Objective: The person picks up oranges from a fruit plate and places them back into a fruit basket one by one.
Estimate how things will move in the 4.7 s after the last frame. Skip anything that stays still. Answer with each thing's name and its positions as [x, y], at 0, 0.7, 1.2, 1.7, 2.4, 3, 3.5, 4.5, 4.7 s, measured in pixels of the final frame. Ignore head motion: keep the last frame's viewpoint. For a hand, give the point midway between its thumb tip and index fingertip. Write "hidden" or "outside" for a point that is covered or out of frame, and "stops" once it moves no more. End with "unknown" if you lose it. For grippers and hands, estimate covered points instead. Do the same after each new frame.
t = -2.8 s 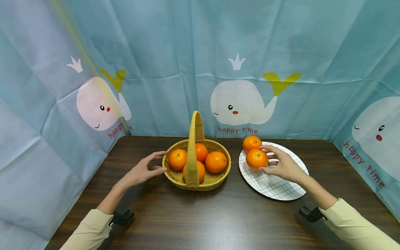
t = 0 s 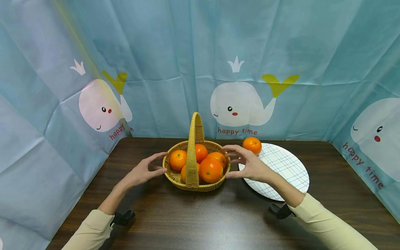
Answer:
orange: [252, 147] [252, 147] [252, 147] [252, 147] [251, 146] [253, 144] [247, 142] [231, 140] [227, 139]
right hand: [221, 163] [249, 157] [258, 154] [261, 148] [251, 145] [252, 142] [246, 140] [231, 139] [226, 139]

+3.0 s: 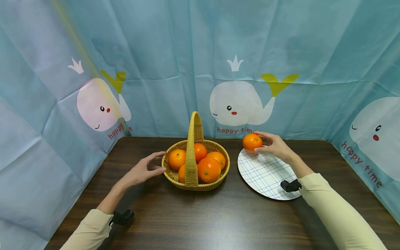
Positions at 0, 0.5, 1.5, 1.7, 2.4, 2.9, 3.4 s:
orange: [252, 143] [246, 141] [230, 139] [226, 139] [216, 139] [213, 140] [211, 142]
right hand: [252, 141] [245, 140] [230, 138] [226, 138] [215, 138] [211, 139] [225, 135]

